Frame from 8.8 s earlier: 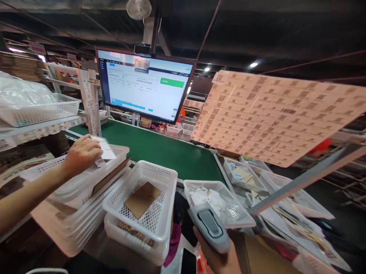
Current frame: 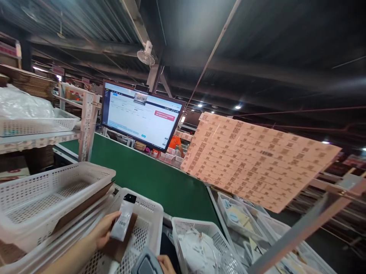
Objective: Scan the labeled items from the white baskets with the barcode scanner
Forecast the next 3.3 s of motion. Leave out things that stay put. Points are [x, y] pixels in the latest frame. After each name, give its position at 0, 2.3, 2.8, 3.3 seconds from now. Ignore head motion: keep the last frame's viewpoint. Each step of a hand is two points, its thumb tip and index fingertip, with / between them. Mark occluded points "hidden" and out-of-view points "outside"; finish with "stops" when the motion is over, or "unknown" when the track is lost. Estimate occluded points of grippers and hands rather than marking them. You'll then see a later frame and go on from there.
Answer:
gray barcode scanner: hidden [196, 241] [131, 211] [137, 208]
small black packet with white label: [124, 218] [118, 213] [105, 206] [102, 210]
left hand: [124, 212]/[125, 216] [114, 217]/[118, 214] [101, 210]/[107, 201] [101, 209]/[109, 202]

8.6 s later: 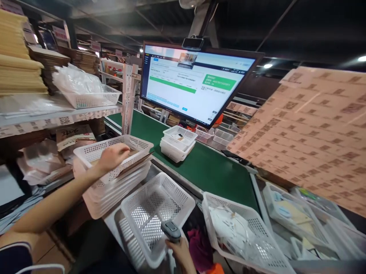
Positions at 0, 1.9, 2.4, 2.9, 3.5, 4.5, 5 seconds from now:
gray barcode scanner: [171, 231] hidden hidden [159, 205] [161, 248] [163, 237] [162, 231]
long brown cardboard piece: [127, 166] [140, 209] stops
slim clear packet with white label: hidden [125, 158] [128, 149] [131, 136] [154, 203] [154, 215] [148, 214]

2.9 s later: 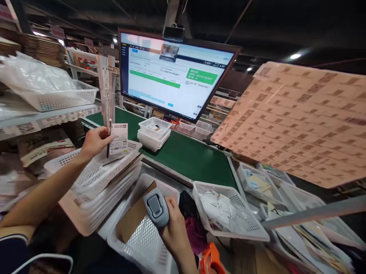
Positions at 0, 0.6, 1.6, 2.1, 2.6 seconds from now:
gray barcode scanner: [156, 208] [161, 248] [163, 236] [161, 232] [160, 228]
slim clear packet with white label: [117, 140] [150, 205] [151, 216] [146, 219] [146, 219]
thin dark item in clear wrapper: hidden [110, 156] [110, 156] [110, 156] [121, 147]
left hand: [114, 136]/[112, 135] [147, 203]/[145, 201] [152, 216]/[150, 204] unknown
right hand: [161, 219]/[155, 201] [164, 261]/[161, 248] [161, 248]/[162, 241] unknown

